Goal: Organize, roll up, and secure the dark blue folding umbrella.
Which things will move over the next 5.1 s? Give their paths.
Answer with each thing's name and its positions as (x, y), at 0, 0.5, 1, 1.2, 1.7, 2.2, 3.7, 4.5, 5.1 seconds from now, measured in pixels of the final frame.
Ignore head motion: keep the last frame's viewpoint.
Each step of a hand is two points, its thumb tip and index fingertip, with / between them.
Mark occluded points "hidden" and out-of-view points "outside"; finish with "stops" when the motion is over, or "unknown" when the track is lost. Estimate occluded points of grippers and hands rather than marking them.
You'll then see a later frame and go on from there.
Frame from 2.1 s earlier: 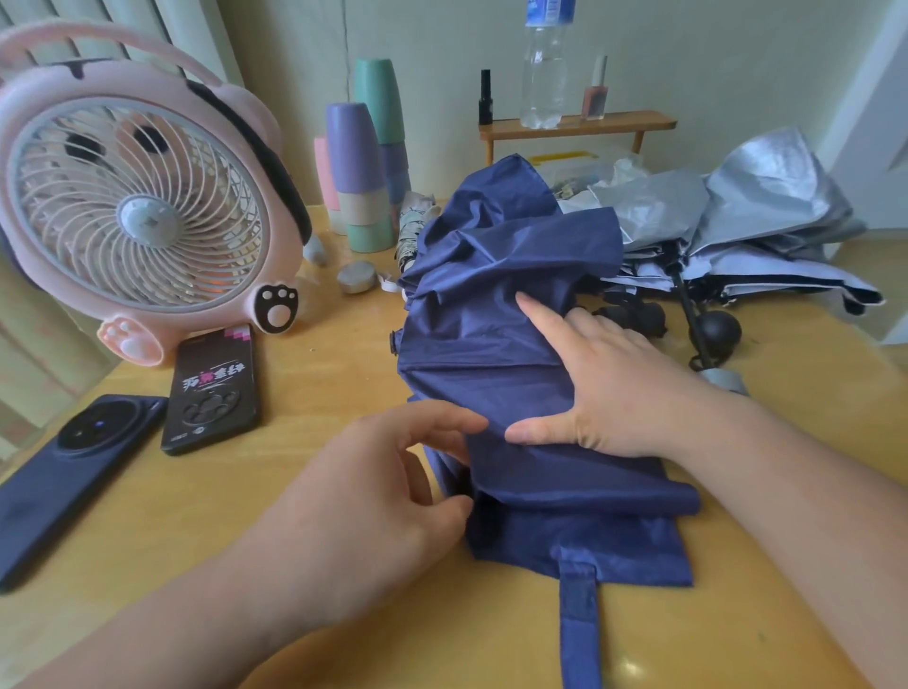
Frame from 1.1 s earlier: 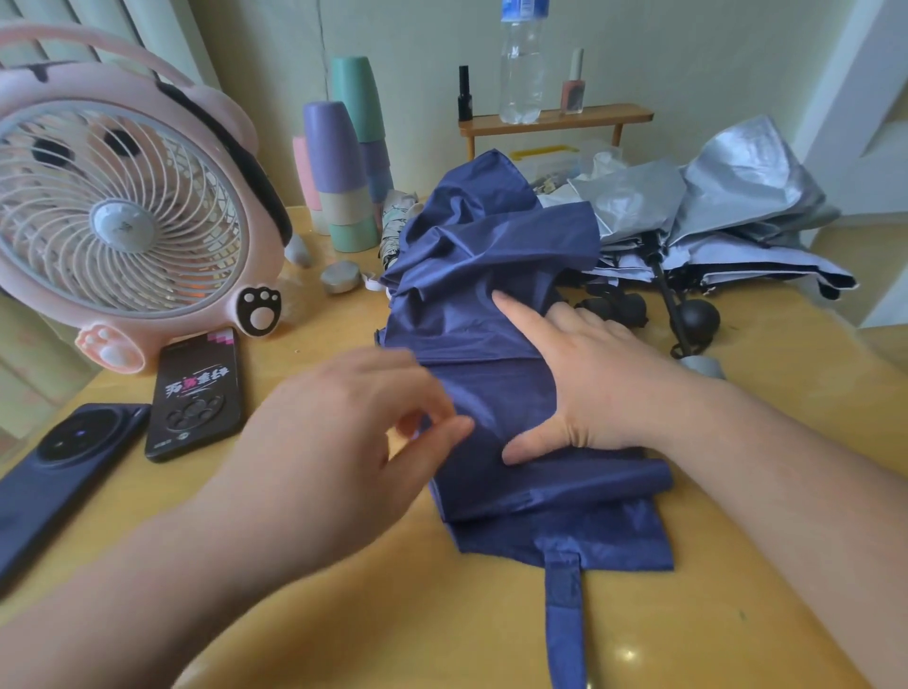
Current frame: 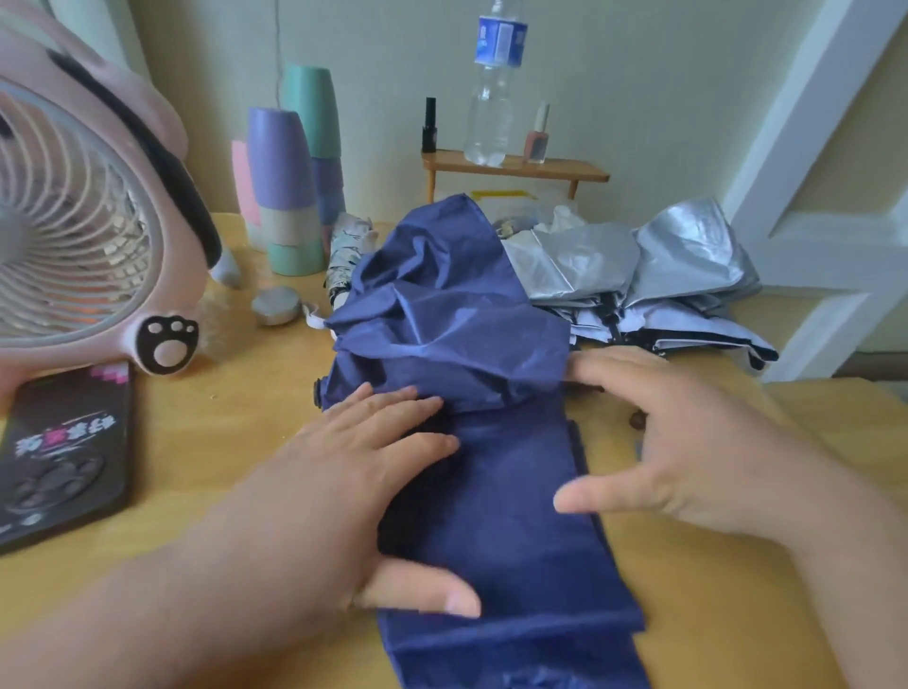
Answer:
dark blue folding umbrella: (461, 415) (454, 409) (450, 401) (449, 402) (458, 407) (464, 414) (460, 427) (455, 438) (451, 436)
left hand: (487, 590)/(461, 443) (371, 366)/(348, 343) (378, 388)/(348, 381) (376, 402)/(356, 343) (355, 388)/(383, 352) (344, 404)/(388, 385) (379, 419)/(368, 412) (452, 456)/(443, 433) (454, 453)/(433, 485)
right hand: (564, 526)/(534, 383) (532, 311)/(525, 298) (611, 339)/(601, 370) (652, 333)/(627, 369) (571, 476)/(626, 492) (569, 375)/(560, 304) (602, 540)/(573, 457) unknown

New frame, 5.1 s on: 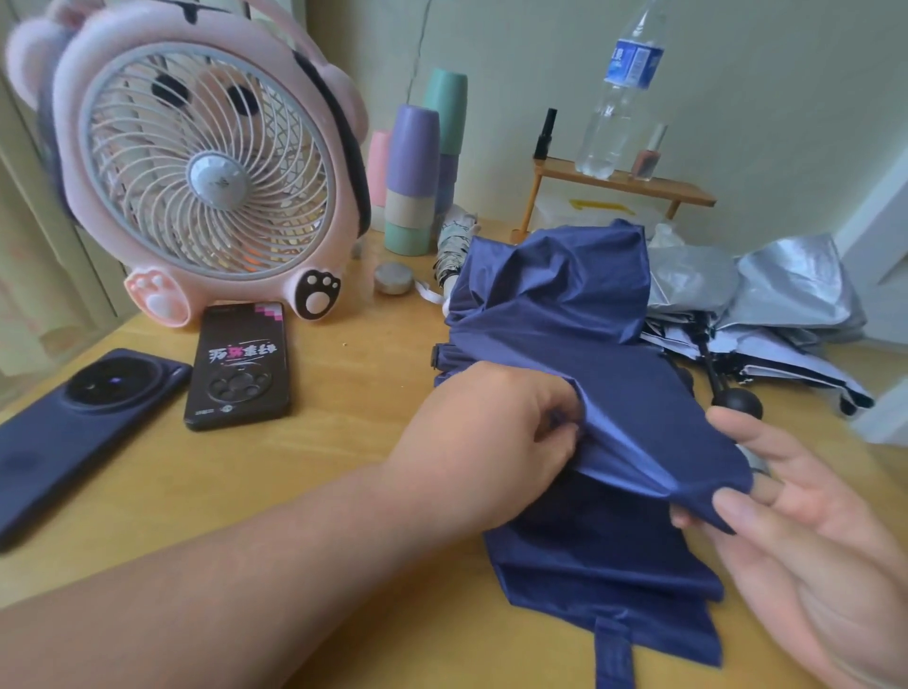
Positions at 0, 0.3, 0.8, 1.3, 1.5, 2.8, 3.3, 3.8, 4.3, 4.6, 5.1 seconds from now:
left hand: (573, 420)/(558, 440) (547, 368)/(557, 374) (528, 387)/(521, 378) (522, 433)/(512, 428) (533, 444)/(504, 435) (573, 467)/(528, 435) (536, 371)/(490, 354) (493, 438)/(530, 377) (509, 511)/(528, 401) (518, 434)/(495, 416) (479, 488)/(528, 470)
right hand: (739, 502)/(706, 407) (777, 496)/(726, 414) (783, 491)/(720, 413) (786, 487)/(723, 413) (792, 492)/(720, 419) (728, 481)/(701, 451) (710, 507)/(697, 484) (682, 519)/(681, 523) (670, 505)/(667, 493) (664, 531)/(660, 499) (661, 545)/(657, 510)

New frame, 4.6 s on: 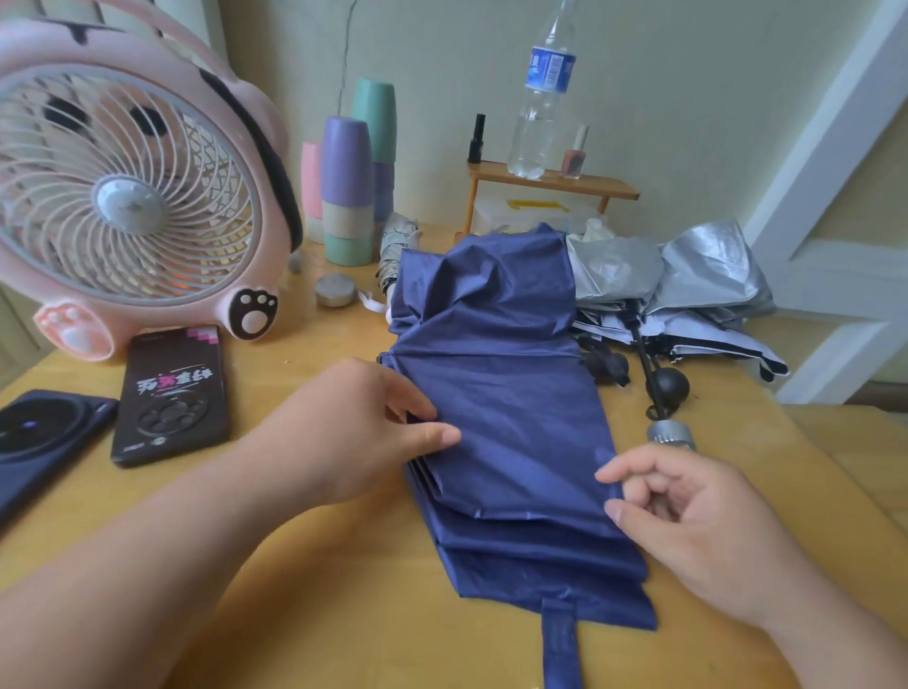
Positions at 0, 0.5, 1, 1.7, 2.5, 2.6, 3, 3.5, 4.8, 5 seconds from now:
dark blue folding umbrella: (499, 398) (496, 399) (494, 401) (502, 383) (499, 389) (496, 386) (505, 393) (513, 395) (475, 429) (480, 422)
left hand: (458, 434)/(436, 419) (423, 491)/(470, 467) (522, 517)/(554, 448) (488, 440)/(475, 442) (422, 382)/(412, 330) (446, 354)/(423, 325) (444, 297)/(426, 328) (422, 323)/(416, 347) (422, 360)/(417, 344) (412, 332)/(406, 333)
right hand: (603, 509)/(593, 480) (601, 523)/(590, 490) (585, 402)/(600, 335) (564, 272)/(588, 270) (605, 287)/(594, 223) (596, 331)/(577, 256) (571, 391)/(546, 316) (626, 346)/(597, 335) (571, 359)/(572, 372) (587, 294)/(595, 306)

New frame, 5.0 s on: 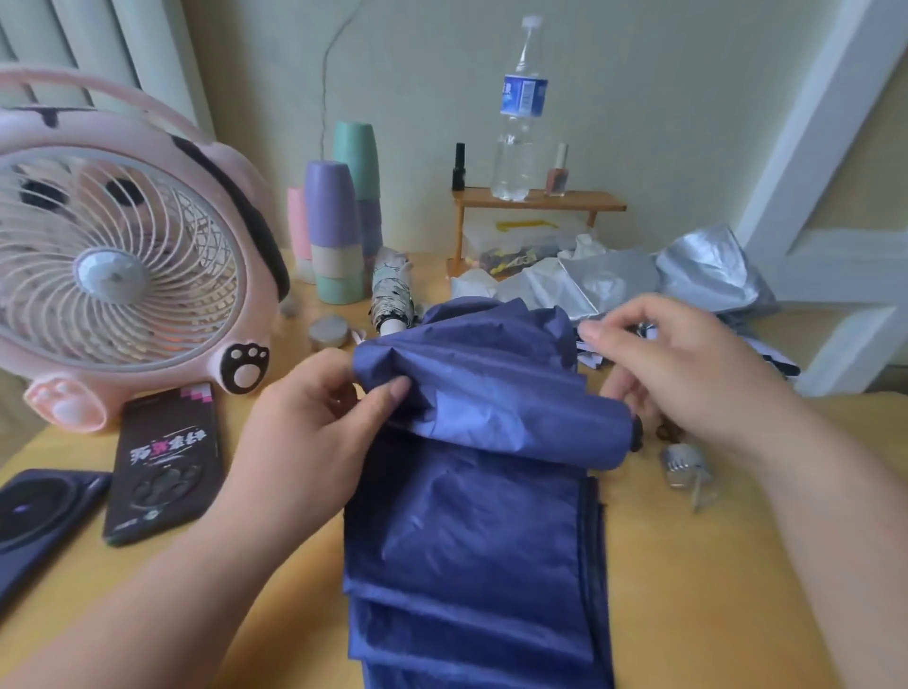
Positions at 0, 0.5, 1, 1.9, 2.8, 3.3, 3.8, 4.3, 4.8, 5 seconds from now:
dark blue folding umbrella: (480, 469) (474, 466) (472, 478) (475, 477) (473, 488) (475, 487) (476, 498) stops
left hand: (401, 380)/(396, 381) (386, 353)/(401, 338) (383, 411)/(410, 388) (406, 427)/(392, 413) (374, 486)/(384, 417) (400, 492)/(400, 450) (341, 493)/(381, 473) (357, 499)/(383, 463) (350, 503)/(382, 495) (350, 508)/(382, 505)
right hand: (578, 325)/(588, 335) (603, 376)/(589, 282) (589, 393)/(561, 351) (561, 445)/(535, 339) (561, 479)/(526, 455) (557, 508)/(524, 482) (560, 548)/(503, 505) (555, 560)/(525, 554) (567, 561)/(530, 556) (566, 562)/(522, 553)

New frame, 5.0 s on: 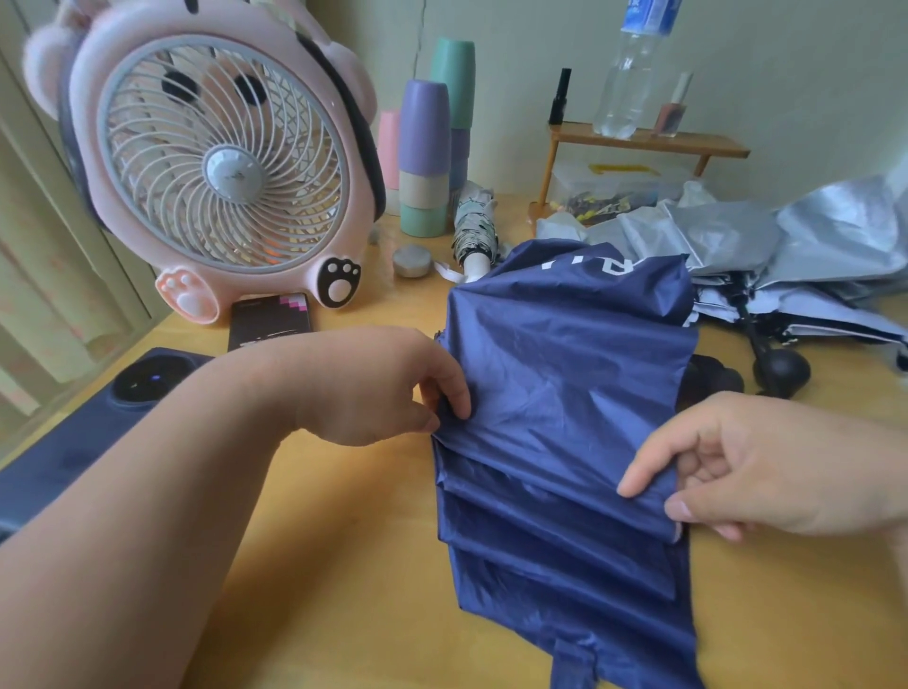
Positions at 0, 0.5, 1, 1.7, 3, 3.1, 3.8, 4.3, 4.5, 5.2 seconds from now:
dark blue folding umbrella: (562, 422) (579, 410) (593, 393) (560, 395) hidden hidden (567, 348) (559, 334) (552, 341) (555, 373)
left hand: (440, 418)/(471, 420) (553, 407)/(534, 326) (588, 488)/(588, 390) (606, 555)/(642, 517) unknown
right hand: (654, 500)/(613, 483) (642, 502)/(610, 487) (679, 351)/(663, 323) (635, 325)/(676, 303) unknown

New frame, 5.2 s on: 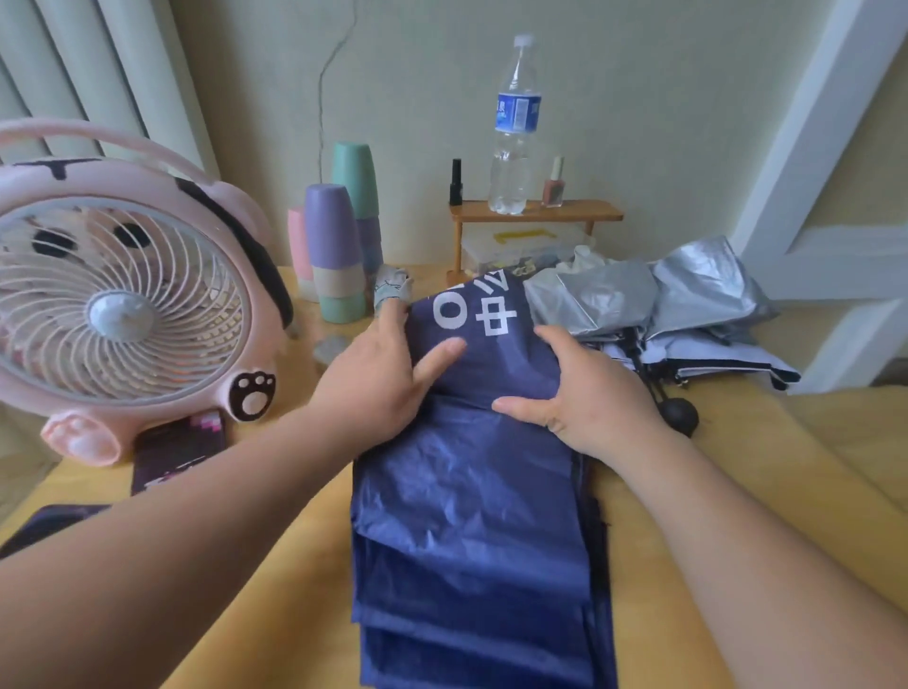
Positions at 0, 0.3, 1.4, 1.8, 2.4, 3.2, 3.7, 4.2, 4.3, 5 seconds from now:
dark blue folding umbrella: (475, 462) (480, 477) (477, 458) (468, 440) (455, 512) (476, 512) (485, 497) (470, 498) (473, 507) (464, 524)
left hand: (461, 336)/(412, 320) (483, 466)/(414, 331) (468, 632)/(469, 560) (444, 593)/(475, 589) (463, 661)/(458, 625) (439, 515)/(404, 483) (435, 491)/(397, 516) (403, 526)/(391, 524) (410, 521)/(386, 498) (404, 506)/(378, 466)
right hand: (490, 405)/(533, 329) (483, 452)/(526, 326) (545, 366)/(543, 328) (467, 285)/(448, 235) (522, 582)/(531, 500) (564, 547)/(564, 527) (553, 470)/(575, 485) (551, 451)/(537, 451) (560, 446)/(537, 445) (526, 510)/(514, 471)

